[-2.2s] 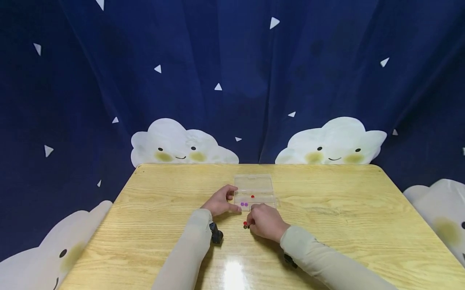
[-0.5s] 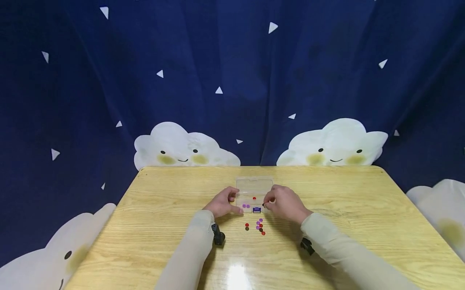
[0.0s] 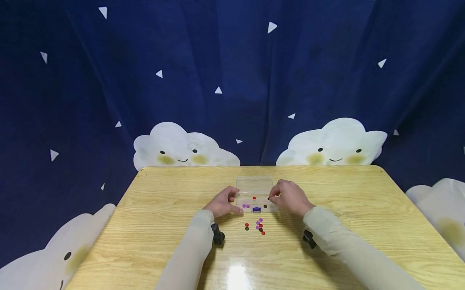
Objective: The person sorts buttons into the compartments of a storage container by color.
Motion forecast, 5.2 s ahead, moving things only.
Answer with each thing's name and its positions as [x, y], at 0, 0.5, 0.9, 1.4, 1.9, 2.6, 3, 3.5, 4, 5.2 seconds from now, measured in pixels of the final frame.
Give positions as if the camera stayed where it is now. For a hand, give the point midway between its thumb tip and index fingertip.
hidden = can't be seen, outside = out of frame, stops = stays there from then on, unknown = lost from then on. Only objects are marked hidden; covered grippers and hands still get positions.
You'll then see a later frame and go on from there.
right hand: [273, 198] [272, 200] [273, 202] [271, 202] [272, 202] [272, 203] [273, 202] [272, 201] [267, 210] [266, 233]

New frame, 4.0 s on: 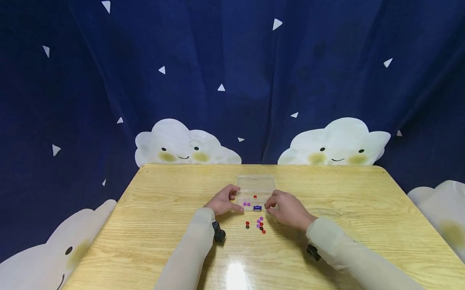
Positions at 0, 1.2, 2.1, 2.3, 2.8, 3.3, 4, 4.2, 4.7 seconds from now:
red button: [264, 232] [264, 232] [263, 233] [263, 233] [263, 231] [263, 228] [264, 215] [266, 211] [266, 203]
right hand: [269, 209] [267, 232] [265, 232] [267, 232] [269, 233] [265, 229] [267, 213] [269, 211] [269, 202]

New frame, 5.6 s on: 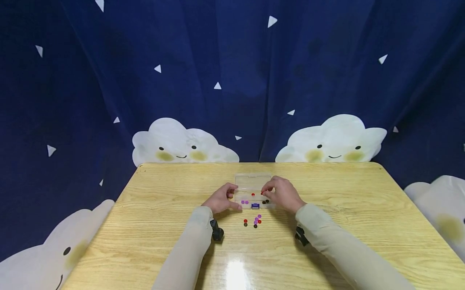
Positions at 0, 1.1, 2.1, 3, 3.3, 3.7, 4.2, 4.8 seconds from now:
right hand: [264, 193] [257, 191] [257, 190] [258, 190] [258, 191] [258, 190] [258, 190] [252, 207]

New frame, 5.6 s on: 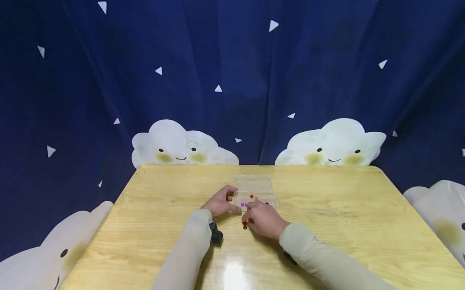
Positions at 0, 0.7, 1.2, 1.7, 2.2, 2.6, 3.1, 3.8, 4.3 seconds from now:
red button: [245, 224] [245, 224] [245, 223] [245, 223] [248, 213] [254, 201] [258, 199] [261, 197] [262, 196]
right hand: [248, 223] [247, 223] [247, 223] [248, 224] [250, 213] [256, 202] [261, 199] [263, 197] [265, 196]

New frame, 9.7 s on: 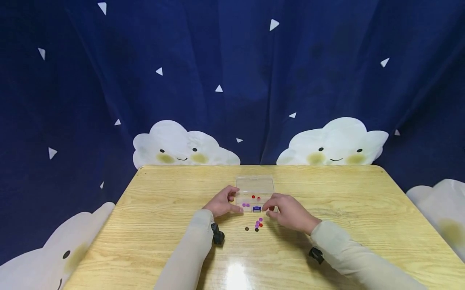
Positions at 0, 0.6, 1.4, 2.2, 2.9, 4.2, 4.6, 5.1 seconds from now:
purple button: [261, 219] [261, 219] [260, 220] [261, 220] [262, 220] [268, 197] [266, 196] [259, 196]
right hand: [266, 211] [265, 217] [264, 221] [265, 221] [267, 221] [270, 198] [269, 197] [262, 196]

